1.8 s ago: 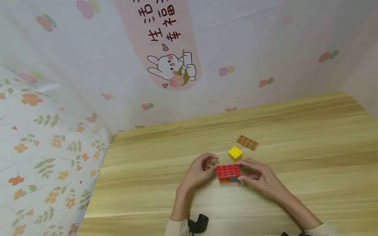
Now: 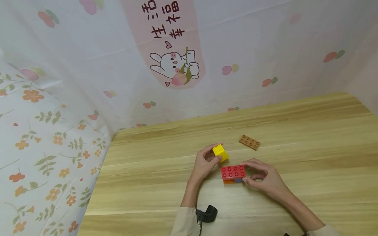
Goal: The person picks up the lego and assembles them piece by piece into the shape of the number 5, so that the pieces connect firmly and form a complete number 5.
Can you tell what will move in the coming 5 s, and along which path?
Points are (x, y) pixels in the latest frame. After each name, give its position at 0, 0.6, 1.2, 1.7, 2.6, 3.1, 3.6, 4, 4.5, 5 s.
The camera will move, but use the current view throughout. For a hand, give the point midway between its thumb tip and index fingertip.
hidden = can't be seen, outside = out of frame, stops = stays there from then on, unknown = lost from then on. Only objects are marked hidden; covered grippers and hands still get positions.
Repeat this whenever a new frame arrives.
yellow square lego brick: (220, 153) (218, 152) (212, 156) (214, 162) (220, 165) (223, 166) (224, 166) stops
left hand: (224, 152) (223, 151) (214, 155) (216, 161) (224, 164) (226, 165) (228, 166) (229, 167) stops

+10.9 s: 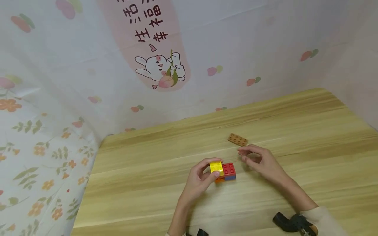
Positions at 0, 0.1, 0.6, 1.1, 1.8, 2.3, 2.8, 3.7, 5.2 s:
tan flat lego plate: (238, 140) (238, 140) (237, 140) (237, 142) (229, 142) (223, 158) (222, 162) stops
left hand: (222, 168) (222, 168) (222, 167) (222, 166) (213, 157) (212, 155) (215, 158) stops
right hand: (243, 155) (247, 149) (248, 142) (246, 145) (240, 144) (234, 159) (233, 163) stops

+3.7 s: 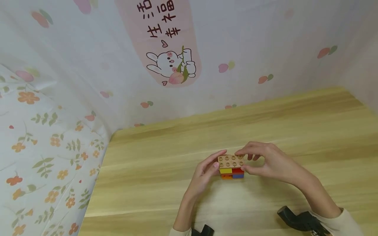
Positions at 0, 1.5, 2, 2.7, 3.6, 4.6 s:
left hand: (225, 157) (224, 157) (225, 157) (225, 156) (216, 154) (223, 173)
right hand: (242, 162) (241, 164) (241, 163) (241, 163) (244, 159) (246, 172)

